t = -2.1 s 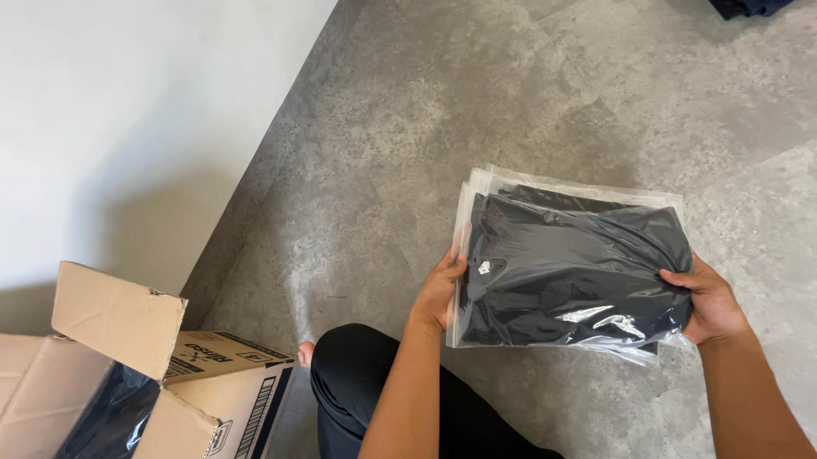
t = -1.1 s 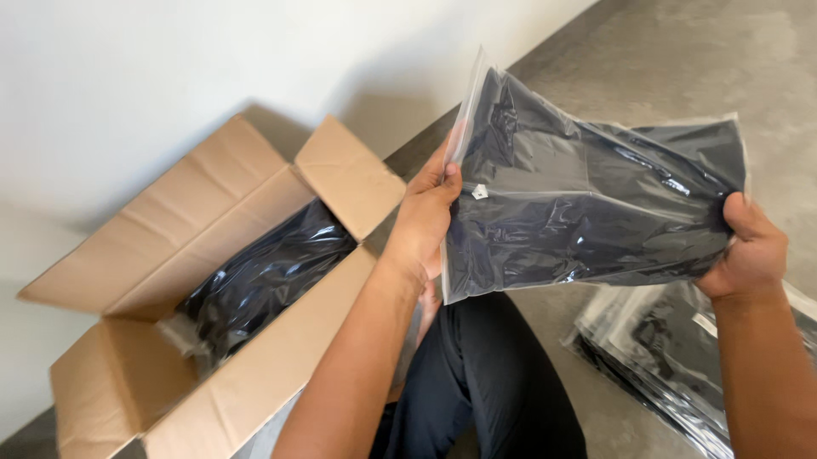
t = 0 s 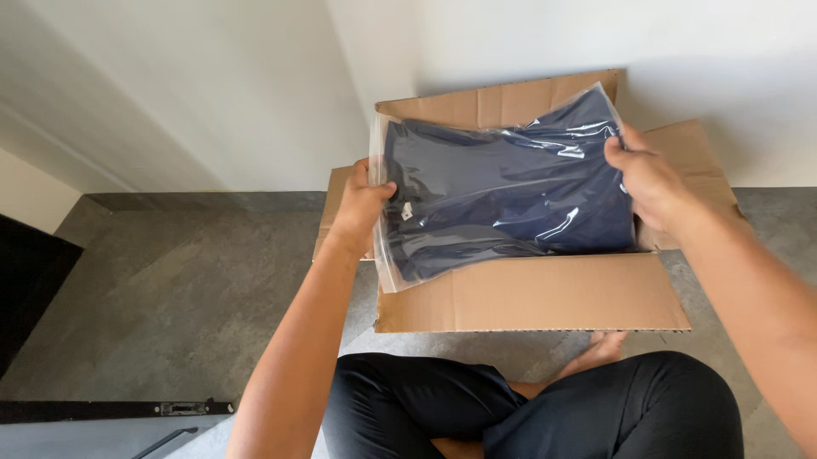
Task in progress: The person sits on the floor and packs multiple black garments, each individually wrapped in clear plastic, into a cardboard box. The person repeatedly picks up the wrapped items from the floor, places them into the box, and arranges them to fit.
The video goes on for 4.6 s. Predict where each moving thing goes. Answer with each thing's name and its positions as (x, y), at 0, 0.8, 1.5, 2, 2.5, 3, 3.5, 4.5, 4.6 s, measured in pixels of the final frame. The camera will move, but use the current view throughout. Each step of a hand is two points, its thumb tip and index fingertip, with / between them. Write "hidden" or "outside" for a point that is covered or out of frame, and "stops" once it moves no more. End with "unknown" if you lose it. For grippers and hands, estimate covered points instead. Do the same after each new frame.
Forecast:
navy garment in clear plastic bag: (507, 194) (492, 210) (497, 217) (494, 226) (483, 224) (483, 228) (481, 220) (496, 214) (498, 206)
left hand: (390, 186)/(389, 162) (457, 249)/(458, 239) (460, 252)/(448, 259) (439, 273)/(452, 201) (424, 264)/(440, 204) (432, 240)/(446, 208) (445, 263)/(442, 200) (475, 235)/(483, 223) (477, 226)/(483, 221)
right hand: (610, 137)/(603, 121) (574, 243)/(548, 237) (570, 236)/(561, 241) (575, 264)/(539, 203) (548, 242)/(504, 202) (551, 253)/(505, 210) (546, 239)/(503, 195) (552, 229)/(538, 216) (553, 226)/(540, 217)

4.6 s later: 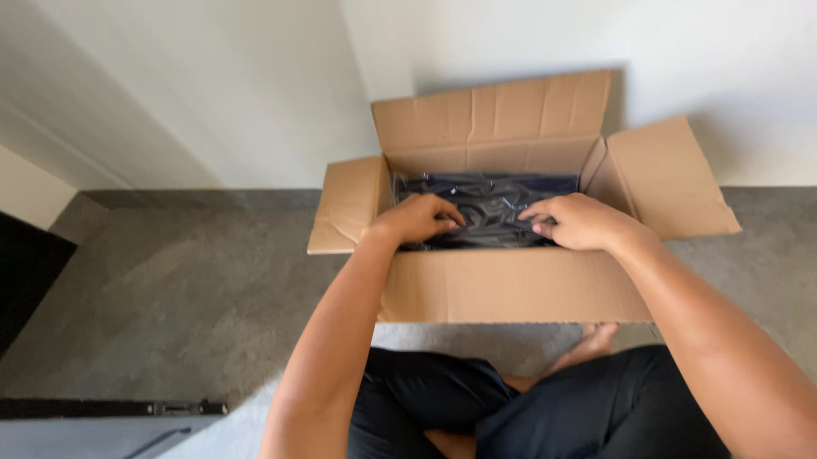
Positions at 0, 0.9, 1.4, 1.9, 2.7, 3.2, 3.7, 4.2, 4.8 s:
black garment in clear plastic bag: hidden outside outside outside outside outside outside outside (670, 219)
left hand: (457, 228)/(465, 224) outside outside outside outside outside outside outside (517, 172)/(535, 152)
right hand: (531, 229)/(522, 221) outside outside outside outside outside outside outside outside

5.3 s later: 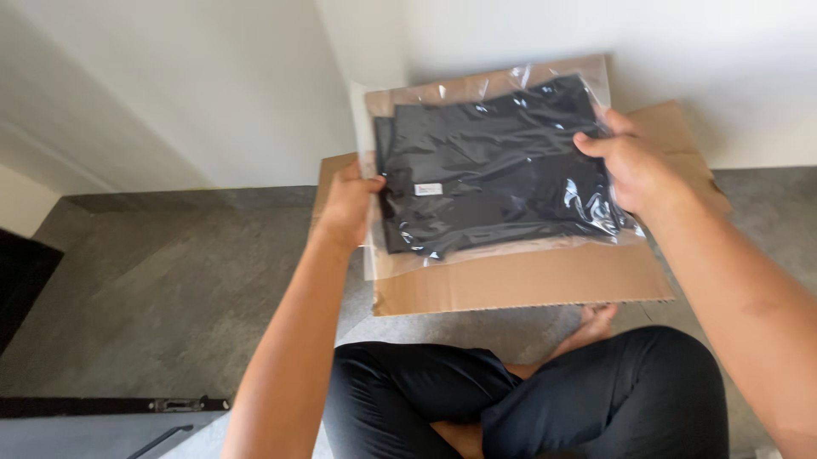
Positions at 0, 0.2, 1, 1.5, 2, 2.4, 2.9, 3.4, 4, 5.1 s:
black garment in clear plastic bag: (492, 168) (506, 173) (507, 184) (502, 193) (500, 194) (499, 188) (500, 185) (527, 185) stops
left hand: (392, 180)/(387, 158) (402, 183)/(390, 148) (443, 225)/(462, 169) (439, 239)/(461, 174) (440, 238)/(462, 175) (448, 224)/(461, 176) (473, 205)/(481, 198) (503, 206)/(509, 204) outside outside
right hand: (575, 139)/(584, 109) (577, 147)/(590, 117) (542, 224)/(530, 162) (543, 248)/(528, 179) (539, 246)/(526, 178) (540, 228)/(532, 193) (537, 216)/(530, 198) (619, 223)/(603, 198) outside outside

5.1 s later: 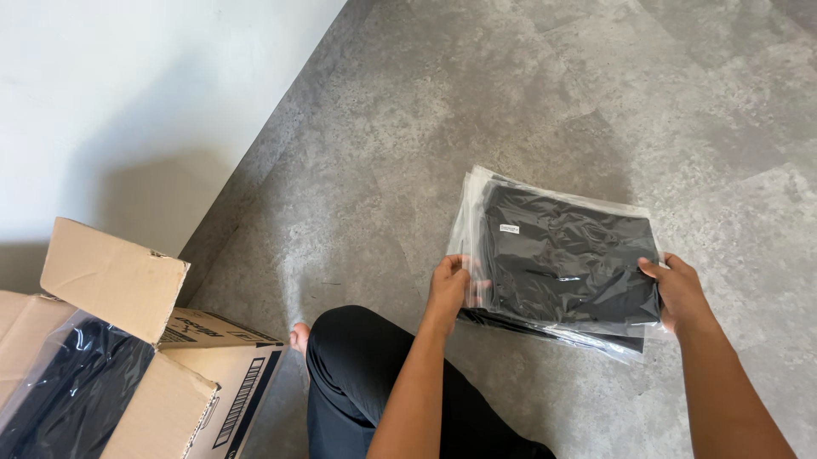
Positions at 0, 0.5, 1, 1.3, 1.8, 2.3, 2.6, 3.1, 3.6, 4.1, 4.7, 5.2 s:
black garment in clear plastic bag: (566, 259) (556, 267) (554, 274) (553, 271) (535, 254) (424, 213) (386, 187) (423, 166) (393, 205) outside (13, 422) outside
left hand: (468, 267)/(472, 260) (478, 262)/(485, 261) (474, 261)/(478, 248) (466, 256)/(471, 237) (430, 231)/(447, 214) (308, 207)/(321, 179) (262, 178)/(274, 131) (279, 162)/(294, 131) (270, 226)/(250, 176) outside outside outside
right hand: (639, 261)/(640, 258) (623, 270)/(620, 255) (619, 279)/(616, 253) (627, 267)/(621, 244) (613, 253)/(609, 224) (518, 200)/(509, 164) (501, 167)/(490, 131) (554, 123)/(559, 72) (477, 155)/(483, 106) (125, 293)/(77, 263) (160, 341)/(114, 315) (168, 349)/(77, 336)

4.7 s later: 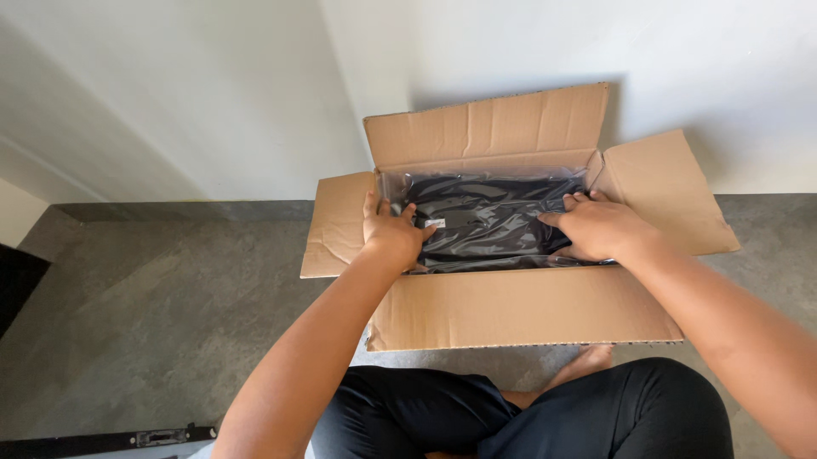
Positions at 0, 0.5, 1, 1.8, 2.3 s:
left hand: (423, 271)/(431, 230) (433, 268)/(453, 212) (428, 264)/(451, 214) (433, 265)/(451, 210) (449, 221)/(452, 217)
right hand: (548, 261)/(540, 219) (550, 271)/(520, 209) (548, 273)/(517, 216) (522, 232)/(509, 191) (522, 246)/(504, 242)

